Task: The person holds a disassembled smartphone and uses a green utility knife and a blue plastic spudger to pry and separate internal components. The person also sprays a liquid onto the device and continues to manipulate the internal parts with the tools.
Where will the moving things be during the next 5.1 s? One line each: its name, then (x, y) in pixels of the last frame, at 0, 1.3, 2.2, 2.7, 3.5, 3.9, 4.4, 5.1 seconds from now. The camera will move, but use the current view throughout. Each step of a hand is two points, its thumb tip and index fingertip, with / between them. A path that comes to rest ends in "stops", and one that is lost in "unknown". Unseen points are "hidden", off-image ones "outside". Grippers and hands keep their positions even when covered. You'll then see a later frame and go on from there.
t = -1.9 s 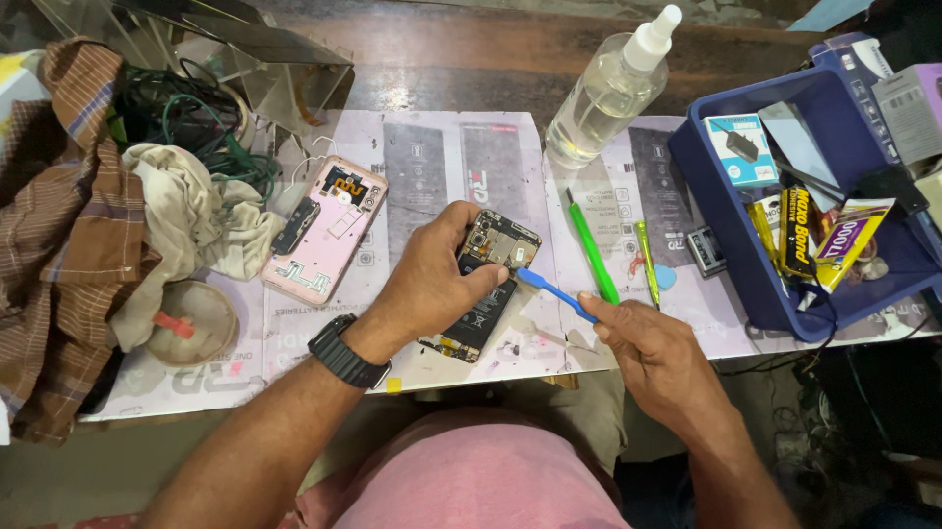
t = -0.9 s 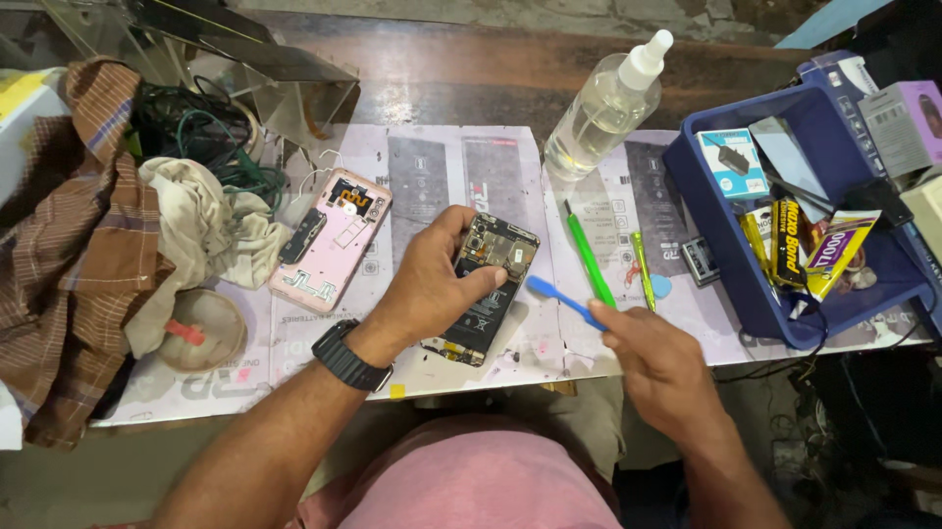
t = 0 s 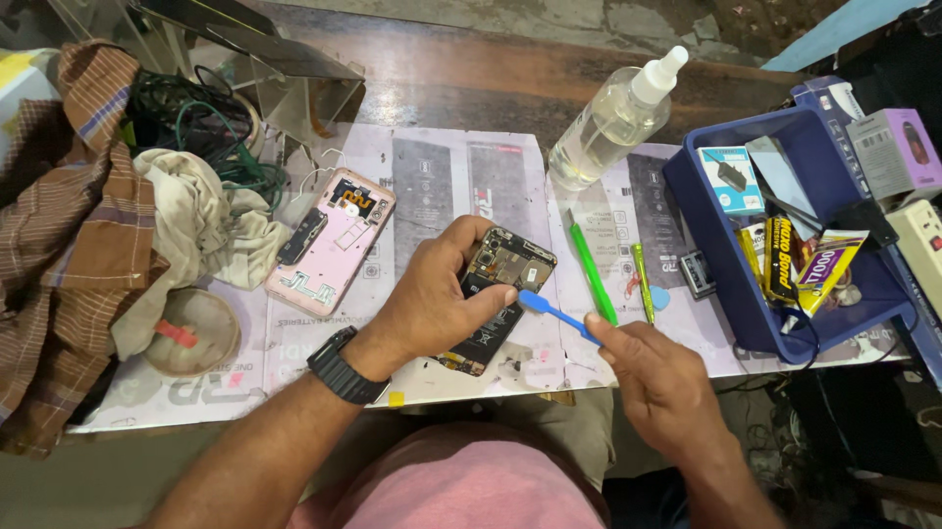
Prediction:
disassembled black smartphone: (493, 301) (488, 297) (487, 302) (487, 298) (488, 284) (471, 267) (469, 263) (470, 259)
blue plastic spudger: (574, 323) (563, 318) (567, 317) (638, 287) (621, 271) (609, 269) stops
left hand: (510, 292)/(502, 249) (506, 287)/(496, 241) (508, 292)/(497, 248) (503, 285)/(491, 240) (504, 274)/(490, 233) (483, 248)/(471, 206) (467, 248)/(458, 208) (477, 251)/(462, 199)
right hand: (605, 352)/(592, 316) (605, 354)/(588, 314) (605, 351)/(587, 312) (671, 327)/(673, 294) (591, 302)/(600, 264) (487, 265)/(501, 169) (506, 259)/(495, 208) (504, 261)/(492, 224)

